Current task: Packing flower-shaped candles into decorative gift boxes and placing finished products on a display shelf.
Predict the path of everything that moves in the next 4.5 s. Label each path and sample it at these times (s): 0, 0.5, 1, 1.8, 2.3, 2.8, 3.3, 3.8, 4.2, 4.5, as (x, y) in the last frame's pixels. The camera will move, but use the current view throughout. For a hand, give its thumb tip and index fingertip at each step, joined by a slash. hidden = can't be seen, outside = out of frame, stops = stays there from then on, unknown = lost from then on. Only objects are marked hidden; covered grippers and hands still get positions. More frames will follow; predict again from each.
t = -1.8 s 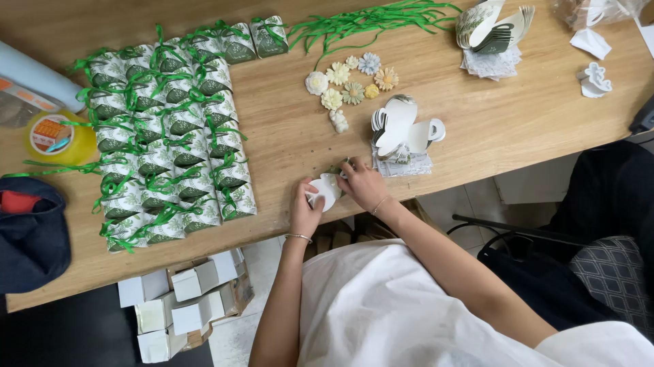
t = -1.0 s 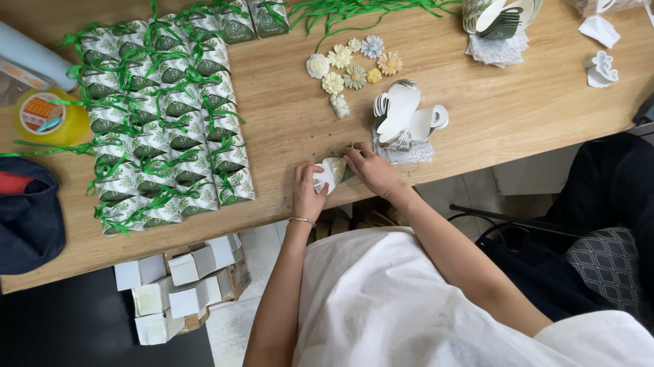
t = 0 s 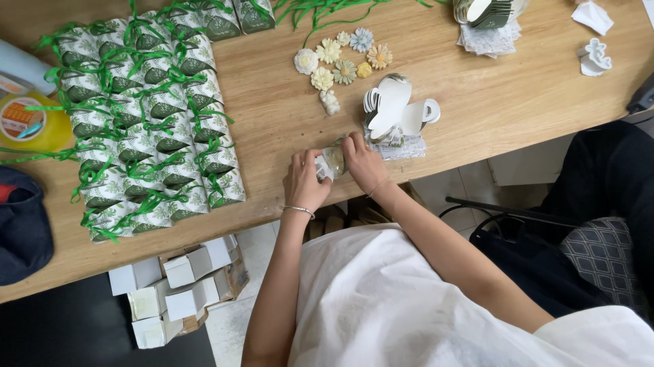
green and white paper gift box: (330, 162) (350, 156) (344, 163) (345, 182) stops
printed translucent candle bag: hidden hidden (335, 158) (344, 136) (338, 151) (340, 131) (314, 126) (328, 132) (342, 136) (334, 131)
cream flower-shaped candle: hidden hidden (333, 158) (344, 144) (335, 153) (338, 132) (304, 117) (329, 122) (340, 134) (338, 133)
left hand: (332, 180)/(321, 155) (332, 175)/(331, 159) (332, 188)/(320, 151) (314, 158)/(304, 137) (330, 149)/(326, 141) (313, 145)/(316, 129) (302, 118)/(312, 104) (330, 132)/(325, 113) (347, 141)/(340, 121) (315, 134)/(319, 118)
right hand: (342, 151)/(348, 144) (358, 139)/(364, 136) (339, 163)/(346, 142) (340, 142)/(334, 130) (344, 157)/(335, 132) (358, 131)/(368, 127) (337, 163)/(336, 151) (349, 137)/(347, 132) (361, 134)/(359, 137) (388, 117)/(381, 123)

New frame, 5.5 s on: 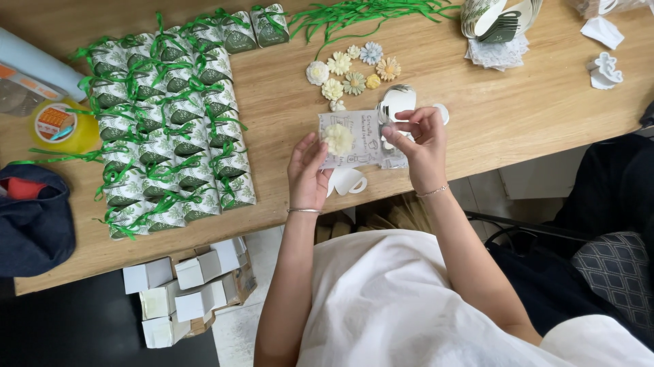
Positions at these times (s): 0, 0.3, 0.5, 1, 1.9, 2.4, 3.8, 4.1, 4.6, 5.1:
printed translucent candle bag: (350, 139) (352, 140) (360, 146) (347, 138) (286, 167) (290, 168) (289, 174) (288, 177) (313, 173) (347, 174)
cream flower-shaped candle: (338, 139) (341, 137) (350, 140) (364, 144) (379, 108) (390, 99) (378, 109) (362, 101) (359, 107) (365, 109)
left hand: (324, 150)/(314, 134) (325, 149)/(314, 137) (332, 150)/(320, 141) (324, 146)/(310, 139) (254, 168)/(245, 165) (259, 168)/(251, 165) (260, 175)/(254, 171) (262, 181)/(257, 177) (293, 174)/(282, 162) (323, 153)/(315, 148)
right hand: (387, 132)/(408, 123) (371, 149)/(365, 136) (373, 144)/(361, 141) (377, 143)/(366, 133) (380, 123)/(382, 97) (388, 106)/(396, 84) (386, 114)/(386, 86) (371, 101)/(365, 88) (353, 103)/(353, 89) (343, 139)/(351, 140)

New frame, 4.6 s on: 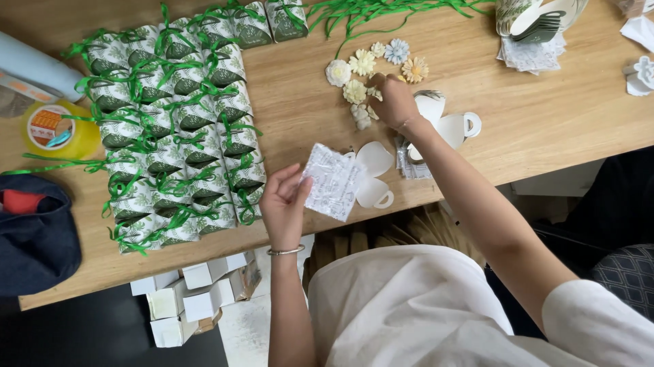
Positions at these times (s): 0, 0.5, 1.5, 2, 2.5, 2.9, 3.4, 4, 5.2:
green and white paper gift box: (367, 175) (367, 175) (367, 175) (367, 175) (367, 175) (367, 175) (372, 178) (354, 165) (445, 128)
printed translucent candle bag: (331, 181) (371, 188) (437, 133) (480, 168) (449, 151) (448, 168) (449, 173) (449, 173) hidden
stack of unfolded gift boxes: (439, 122) (439, 122) (439, 122) (450, 125) (438, 109) (438, 138) stops
left hand: (308, 181)/(296, 168) (344, 162)/(334, 155) (375, 158)/(382, 165) (434, 169)/(457, 158) (435, 143)/(445, 130) (430, 167)/(448, 162) (386, 178)/(391, 163) (339, 183)/(326, 164) (415, 166)/(409, 134)
right hand: (369, 100)/(370, 85) (366, 148)/(374, 148) (454, 148)/(438, 145) (481, 180)/(481, 178) (456, 161)/(461, 158) (446, 164)/(461, 153) (465, 160)/(478, 147) (383, 209)/(355, 179) (433, 176)/(417, 150)

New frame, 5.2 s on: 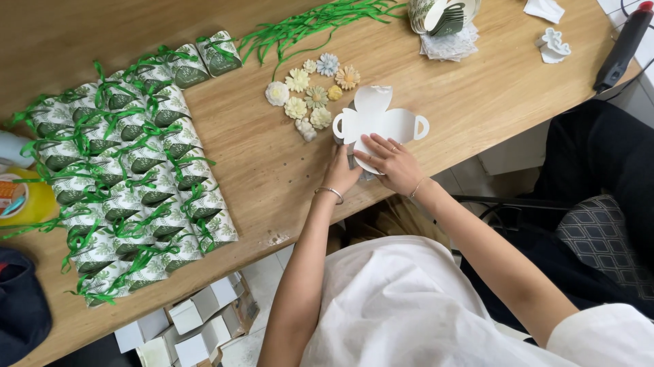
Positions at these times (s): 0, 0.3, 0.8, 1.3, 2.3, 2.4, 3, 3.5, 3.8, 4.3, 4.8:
green and white paper gift box: (376, 124) (373, 133) (369, 136) (369, 136) (369, 136) (369, 136) (369, 136) hidden hidden hidden hidden
green and white paper gift box: (220, 53) (220, 53) (220, 53) (220, 53) (229, 78) (232, 94) (310, 190) (310, 191) (309, 190) (321, 199) (312, 190)
green satin ribbon: (221, 48) (221, 48) (221, 48) (221, 48) (233, 81) (233, 86) (306, 188) (315, 168) (325, 172) (322, 170) (319, 174)
left hand: (362, 165)/(350, 138) (360, 162)/(344, 143) (338, 171)/(331, 159) (230, 171)/(221, 165) (218, 78)/(216, 74) (223, 88)/(216, 81) (305, 193)/(298, 184) (308, 198)/(295, 185) (309, 195)/(292, 192) (321, 195)/(310, 198) (315, 198)/(308, 200)
right hand: (377, 171)/(355, 150) (369, 177)/(360, 161) (372, 178)/(368, 164) (365, 155)/(366, 128) (321, 213)/(310, 206) (319, 212)/(309, 206) (320, 182)/(314, 175) (337, 129)/(337, 133) (332, 145)/(337, 128) (318, 187)/(319, 178) (314, 192)/(319, 186)

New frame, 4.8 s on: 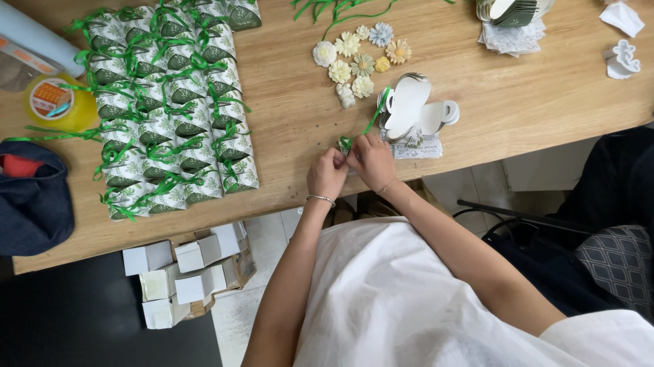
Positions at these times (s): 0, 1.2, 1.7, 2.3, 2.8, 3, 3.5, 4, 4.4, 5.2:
green and white paper gift box: (346, 153) (349, 158) (339, 153) (323, 152) (323, 152) (323, 152) (323, 152) (323, 152) (329, 153) (334, 145)
green satin ribbon: (358, 138) (355, 136) (344, 140) (368, 137) (367, 98) (367, 79) outside hidden hidden hidden
left hand: (349, 161)/(341, 161) (347, 156)/(340, 157) (332, 151)/(325, 157) (383, 154)/(355, 110) (323, 96)/(328, 109) (317, 72)/(312, 80) outside (317, 155)/(312, 112) (334, 173)/(316, 131) (336, 160)/(323, 141)
right hand: (350, 153)/(356, 149) (351, 153)/(355, 148) (364, 140)/(362, 137) (380, 129)/(376, 125) (415, 95)/(408, 93) (430, 71)/(426, 73) outside (353, 85)/(351, 63) (323, 167)/(327, 133) (345, 147)/(341, 143)

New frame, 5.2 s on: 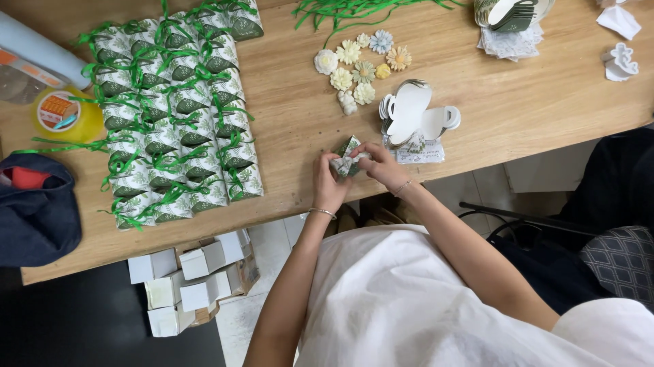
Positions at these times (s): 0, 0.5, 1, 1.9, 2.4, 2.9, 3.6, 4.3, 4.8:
green and white paper gift box: (347, 160) (342, 169) (354, 164) (350, 173) (356, 182) stops
printed translucent candle bag: hidden hidden (350, 162) (353, 157) (372, 150) (360, 144) (342, 144) (345, 144) (353, 152)
left hand: (349, 175)/(336, 156) (354, 184)/(333, 166) (344, 172)/(330, 159) (343, 186)/(324, 160) (346, 144)/(344, 135) (350, 143)/(349, 135) (336, 145)/(330, 142) (335, 140)/(322, 134) (346, 145)/(335, 136)
right hand: (358, 163)/(354, 158) (345, 165)/(349, 154) (383, 141)/(388, 135) (356, 166)/(366, 146) (372, 157)/(368, 135) (376, 150)/(372, 131) (388, 138)/(393, 111) (393, 130)/(382, 129) (362, 153)/(358, 154)

